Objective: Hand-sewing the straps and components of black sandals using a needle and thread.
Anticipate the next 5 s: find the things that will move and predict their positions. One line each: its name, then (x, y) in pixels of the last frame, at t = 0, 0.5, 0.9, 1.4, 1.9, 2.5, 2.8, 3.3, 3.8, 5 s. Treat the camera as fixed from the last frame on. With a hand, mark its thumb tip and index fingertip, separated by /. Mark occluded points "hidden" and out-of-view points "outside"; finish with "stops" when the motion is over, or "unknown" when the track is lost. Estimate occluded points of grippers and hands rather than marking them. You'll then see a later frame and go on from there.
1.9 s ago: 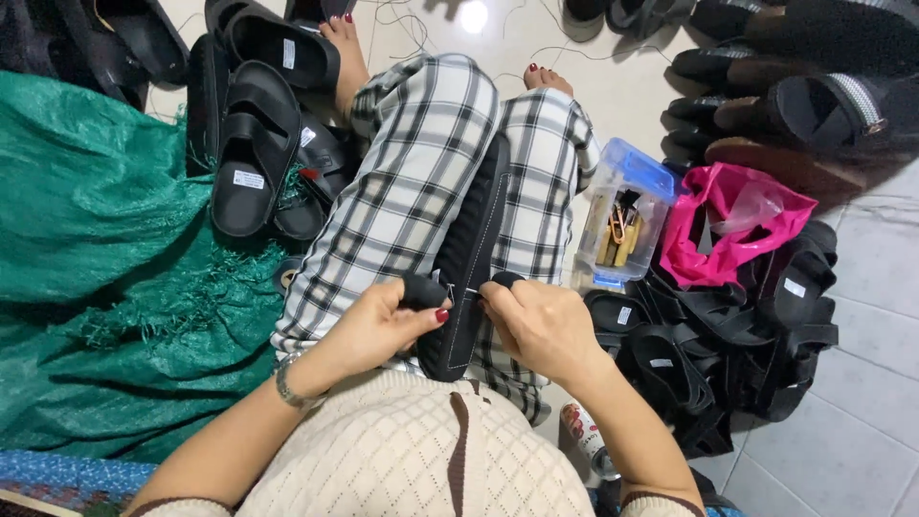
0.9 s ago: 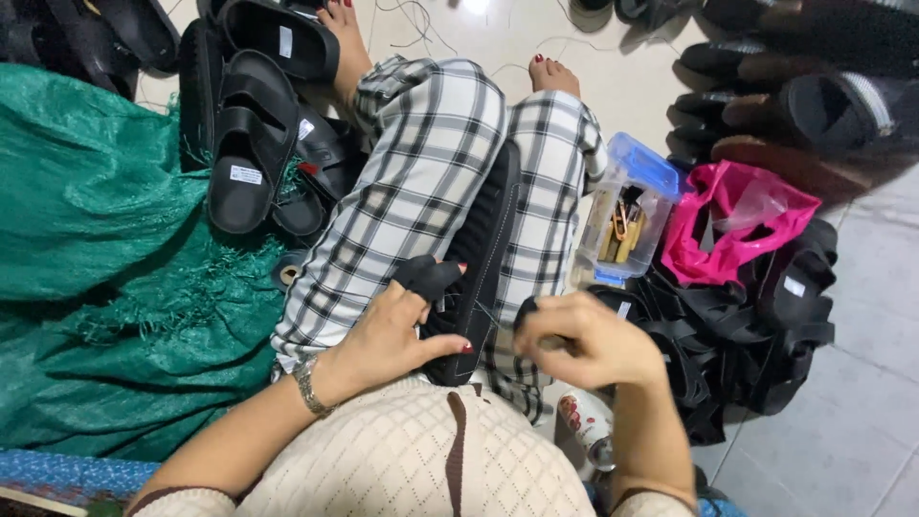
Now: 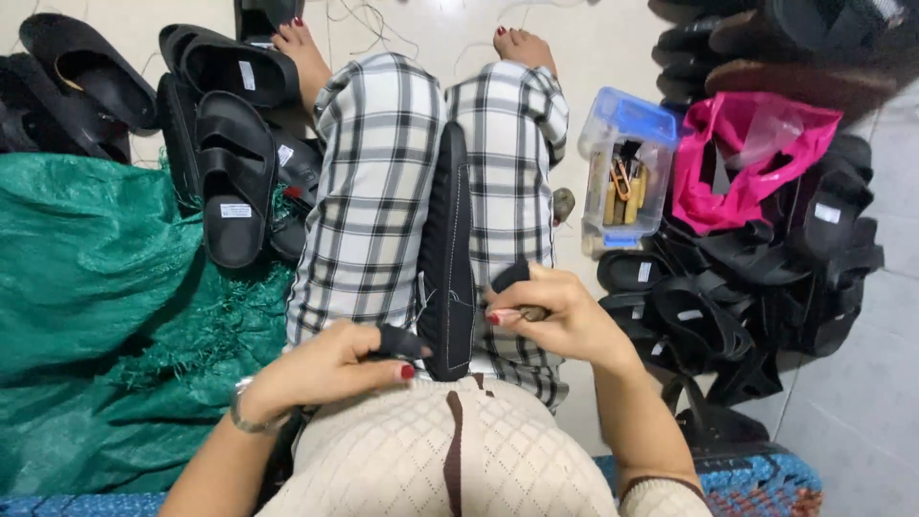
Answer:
wooden-handled sewing awl: (526, 312) (513, 267) (442, 252) (562, 276) (557, 209) (577, 220) (494, 283) (498, 277) (486, 285) (500, 294)
thin sewing thread: (462, 302) (461, 289) hidden hidden hidden hidden hidden hidden (428, 283) (451, 290)
left hand: (409, 372)/(406, 378) (413, 348)/(374, 379) (468, 360)/(411, 340) (319, 343)/(332, 331) (284, 242)/(272, 274) (418, 318)/(398, 298) (356, 264)/(334, 230) (431, 327)/(429, 213) (433, 322)/(437, 230) (463, 322)/(426, 298)
right hand: (500, 314)/(493, 315) (474, 263)/(477, 271) (433, 247)/(456, 162) (541, 294)/(530, 284) (557, 216)/(560, 207) (589, 221)/(572, 193) (510, 297)/(470, 274) (508, 293)/(467, 267) (505, 313)/(460, 270) (510, 307)/(466, 277)

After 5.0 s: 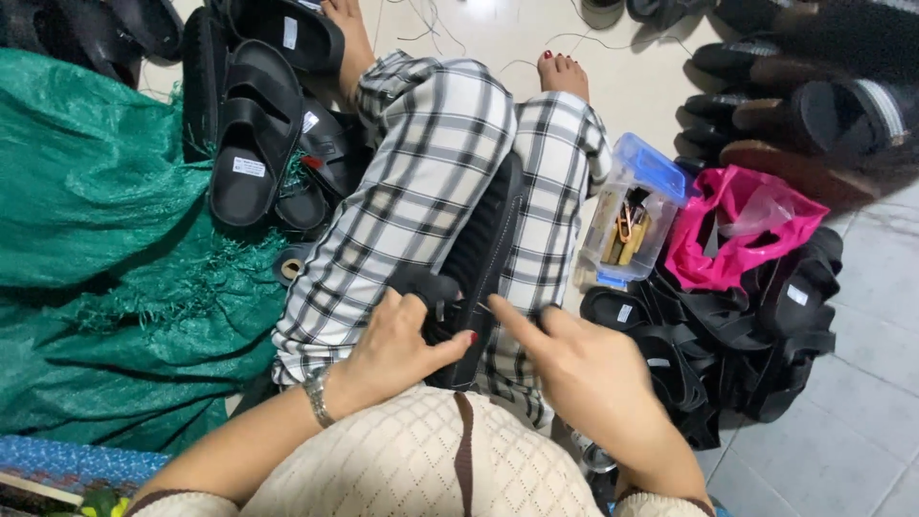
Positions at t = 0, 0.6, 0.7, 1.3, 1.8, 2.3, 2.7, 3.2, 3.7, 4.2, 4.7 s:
wooden-handled sewing awl: (528, 323) (562, 329) (559, 328) (551, 370) (837, 332) (564, 309) (546, 281) (533, 303) (533, 295) (504, 295) (493, 292)
thin sewing thread: (474, 306) (491, 309) (497, 305) (490, 311) (496, 296) hidden hidden hidden hidden hidden (459, 284)
left hand: (476, 339)/(441, 306) (480, 353)/(427, 324) (480, 357)/(431, 326) (475, 350)/(438, 313) (247, 223)/(233, 206) (431, 341)/(407, 338) (414, 359)/(378, 376) (369, 259)/(359, 176) (453, 332)/(481, 221) (452, 331)/(484, 232) (436, 316)/(448, 304)
right hand: (535, 338)/(498, 300) (537, 353)/(534, 350) (535, 346)/(528, 347) (547, 364)/(535, 357) (815, 304)/(838, 281) (512, 308)/(514, 302) (513, 278)/(518, 281) (532, 319)/(509, 283) (535, 317)/(501, 280) (513, 319)/(492, 281) (500, 302)/(503, 296)

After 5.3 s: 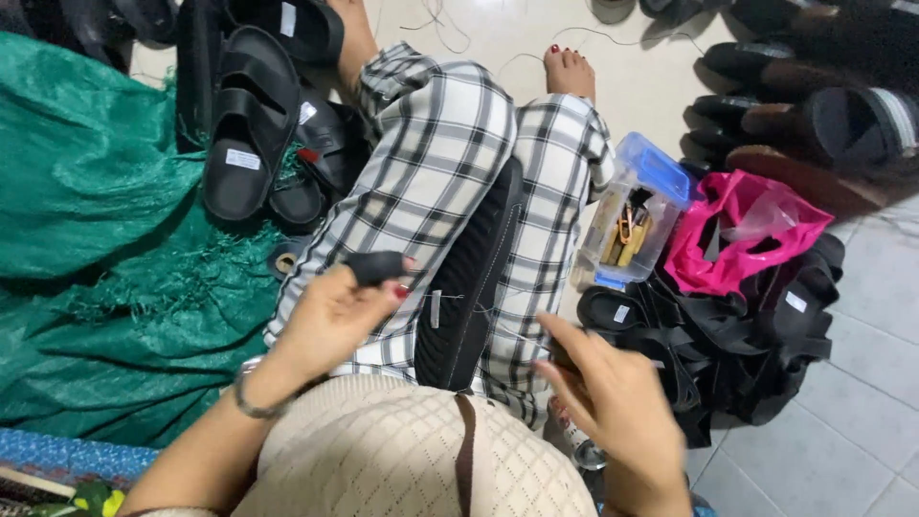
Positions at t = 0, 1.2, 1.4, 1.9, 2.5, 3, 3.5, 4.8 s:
wooden-handled sewing awl: (566, 359) (826, 355) (871, 355) (584, 313) (611, 263) (537, 300) (534, 308) (593, 345)
thin sewing thread: (485, 309) (479, 293) (490, 297) (496, 304) hidden hidden hidden (499, 297)
left hand: (411, 294)/(410, 298) (324, 246)/(310, 259) (227, 238)/(207, 234) (453, 374)/(463, 344) (313, 304)/(300, 317) (445, 326)/(466, 214) (461, 330)/(487, 242) (449, 296)/(445, 282)
right hand: (545, 364)/(534, 316) (640, 297)/(649, 291) (846, 315)/(848, 326) (547, 321)/(543, 334) (575, 276)/(588, 238) (531, 316)/(505, 282) (545, 338)/(507, 284) (584, 359)/(557, 315)

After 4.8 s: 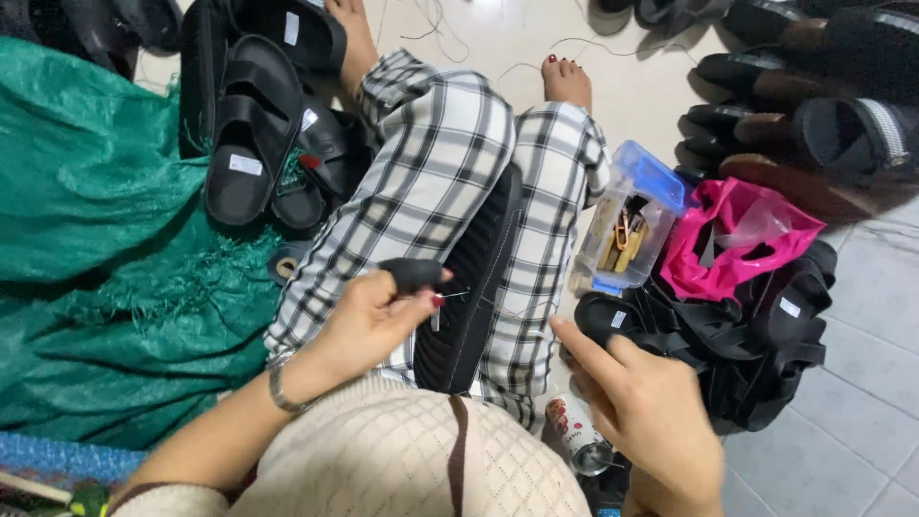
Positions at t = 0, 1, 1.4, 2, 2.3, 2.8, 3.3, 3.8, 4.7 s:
wooden-handled sewing awl: (589, 352) (560, 349) (512, 314) (563, 333) (554, 296) (568, 288) (536, 297) (508, 292) (510, 296)
thin sewing thread: (494, 304) (461, 296) (455, 287) (496, 306) (468, 286) hidden hidden hidden hidden
left hand: (444, 305)/(440, 291) (436, 309)/(425, 304) (409, 286)/(391, 299) (426, 361)/(408, 355) (464, 319)/(411, 313) (245, 218)/(231, 239) (448, 322)/(477, 212) (461, 322)/(477, 230) (473, 325)/(440, 308)
right hand: (579, 367)/(552, 322) (551, 353)/(526, 357) (524, 302)/(521, 295) (533, 323)/(524, 324) (519, 293)/(517, 303) (567, 297)/(548, 256) (530, 314)/(504, 277) (519, 323)/(491, 274) (520, 306)/(495, 285)

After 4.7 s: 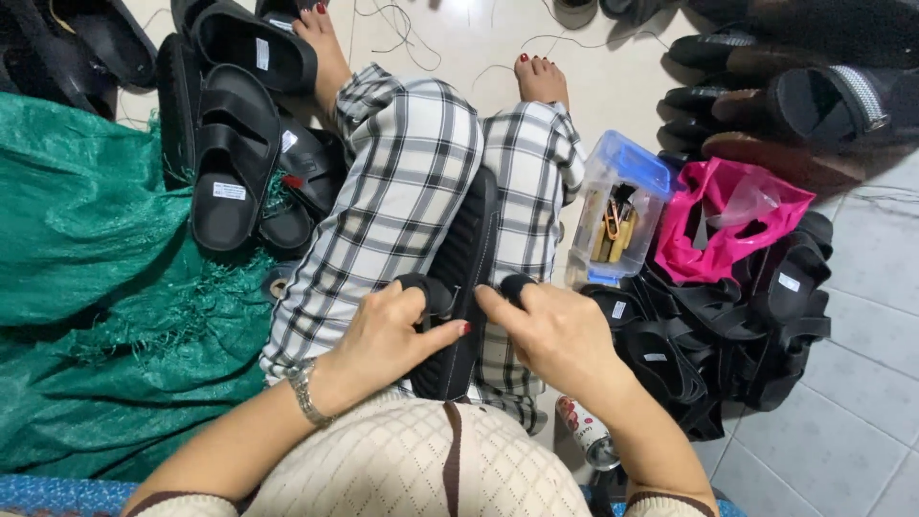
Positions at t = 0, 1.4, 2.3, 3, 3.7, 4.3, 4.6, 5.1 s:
wooden-handled sewing awl: (500, 299) (565, 307) (523, 306) (543, 323) (612, 245) (529, 289) (527, 286) (494, 285)
thin sewing thread: hidden (486, 297) (448, 277) (478, 297) hidden hidden hidden hidden
left hand: (466, 330)/(432, 315) (477, 342)/(427, 303) (341, 262)/(340, 260) (426, 355)/(396, 357) (331, 325)/(320, 337) (446, 325)/(458, 206) (450, 320)/(466, 214) (451, 324)/(467, 221)
right hand: (510, 308)/(484, 289) (524, 322)/(525, 294) (534, 258)/(526, 258) (509, 318)/(505, 316) (569, 251)/(574, 217) (525, 305)/(491, 272) (531, 305)/(488, 267) (508, 315)/(480, 273)

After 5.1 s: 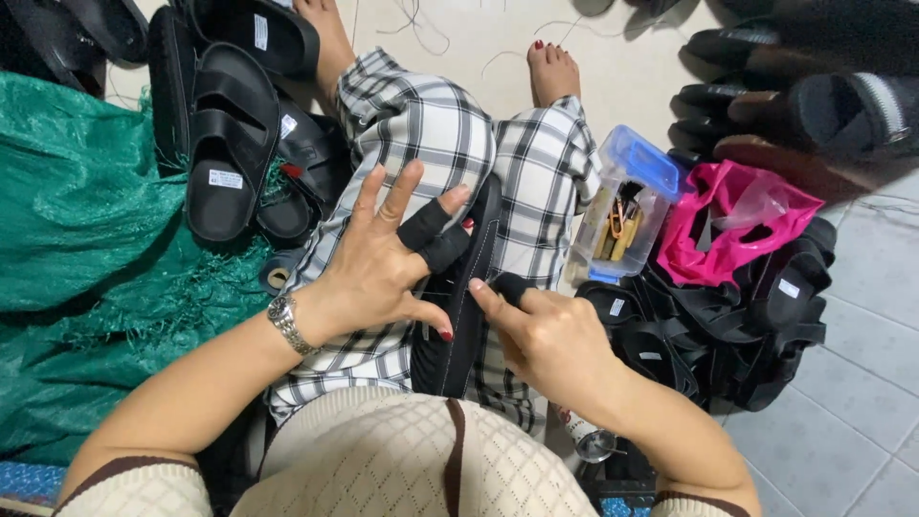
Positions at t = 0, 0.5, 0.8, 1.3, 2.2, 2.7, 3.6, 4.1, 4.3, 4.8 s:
wooden-handled sewing awl: (497, 293) (489, 295) (496, 297) (559, 339) (514, 307) (496, 295) (564, 346) (538, 325) (566, 338) (583, 338)
thin sewing thread: hidden (459, 286) (457, 283) (476, 304) hidden hidden (477, 299) stops
left hand: (451, 330)/(471, 226) (427, 328)/(439, 306) (452, 328)/(446, 300) (398, 303)/(381, 254) (443, 335)/(471, 231) (447, 337)/(464, 235) (439, 312)/(440, 290) (436, 302)/(437, 290) (437, 303)/(440, 291) (440, 301)/(432, 299)
right hand: (510, 323)/(483, 281) (499, 303)/(494, 288) (499, 306)/(485, 287) (541, 348)/(543, 296) (523, 332)/(486, 281) (508, 320)/(482, 283) (585, 367)/(535, 317) (500, 325)/(502, 300) (517, 348)/(523, 311) (567, 336)/(562, 336)

